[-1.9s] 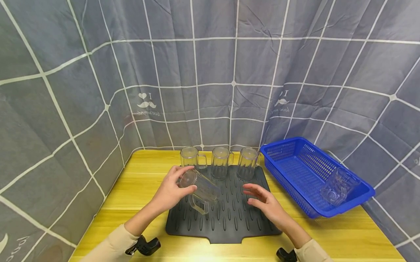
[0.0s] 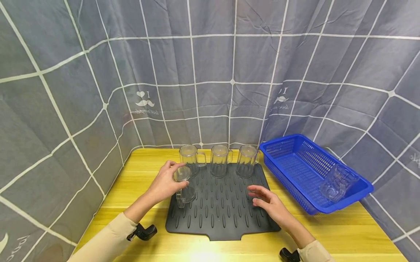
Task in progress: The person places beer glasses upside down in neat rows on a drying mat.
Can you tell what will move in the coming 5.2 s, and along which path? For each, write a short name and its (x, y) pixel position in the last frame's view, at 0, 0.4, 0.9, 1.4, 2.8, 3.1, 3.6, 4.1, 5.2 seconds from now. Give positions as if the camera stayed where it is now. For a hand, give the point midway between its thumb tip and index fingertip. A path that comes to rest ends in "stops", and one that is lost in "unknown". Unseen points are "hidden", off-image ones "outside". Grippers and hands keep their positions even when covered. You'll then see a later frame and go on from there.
left hand: (185, 173) (185, 173) (188, 173) (192, 172) (216, 189) (218, 190) (217, 193) (216, 194) (216, 197)
right hand: (248, 193) (249, 193) (248, 191) (251, 188) (280, 170) (290, 164) (307, 160) (322, 162) (334, 172)

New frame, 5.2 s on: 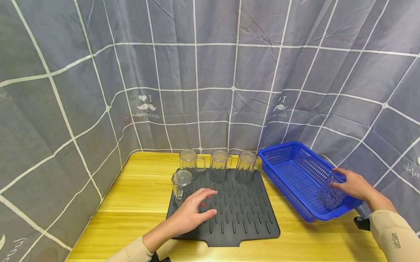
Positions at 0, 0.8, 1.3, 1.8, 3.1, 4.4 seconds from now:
clear glass beer mug: (333, 191) (332, 190) (327, 184) (317, 177) (288, 175) (262, 189)
right hand: (330, 178) (330, 176) (325, 170) (318, 164) (300, 165) (276, 180)

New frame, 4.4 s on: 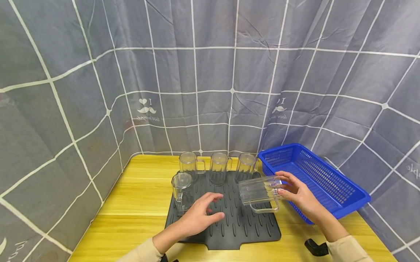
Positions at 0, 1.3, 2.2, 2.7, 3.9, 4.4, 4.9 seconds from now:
clear glass beer mug: (261, 190) (241, 201) (236, 201) (227, 202) (217, 192) stops
left hand: (223, 204) (221, 198) (221, 194) (221, 192) (219, 181) (221, 182) (223, 182)
right hand: (275, 181) (256, 194) (252, 199) stops

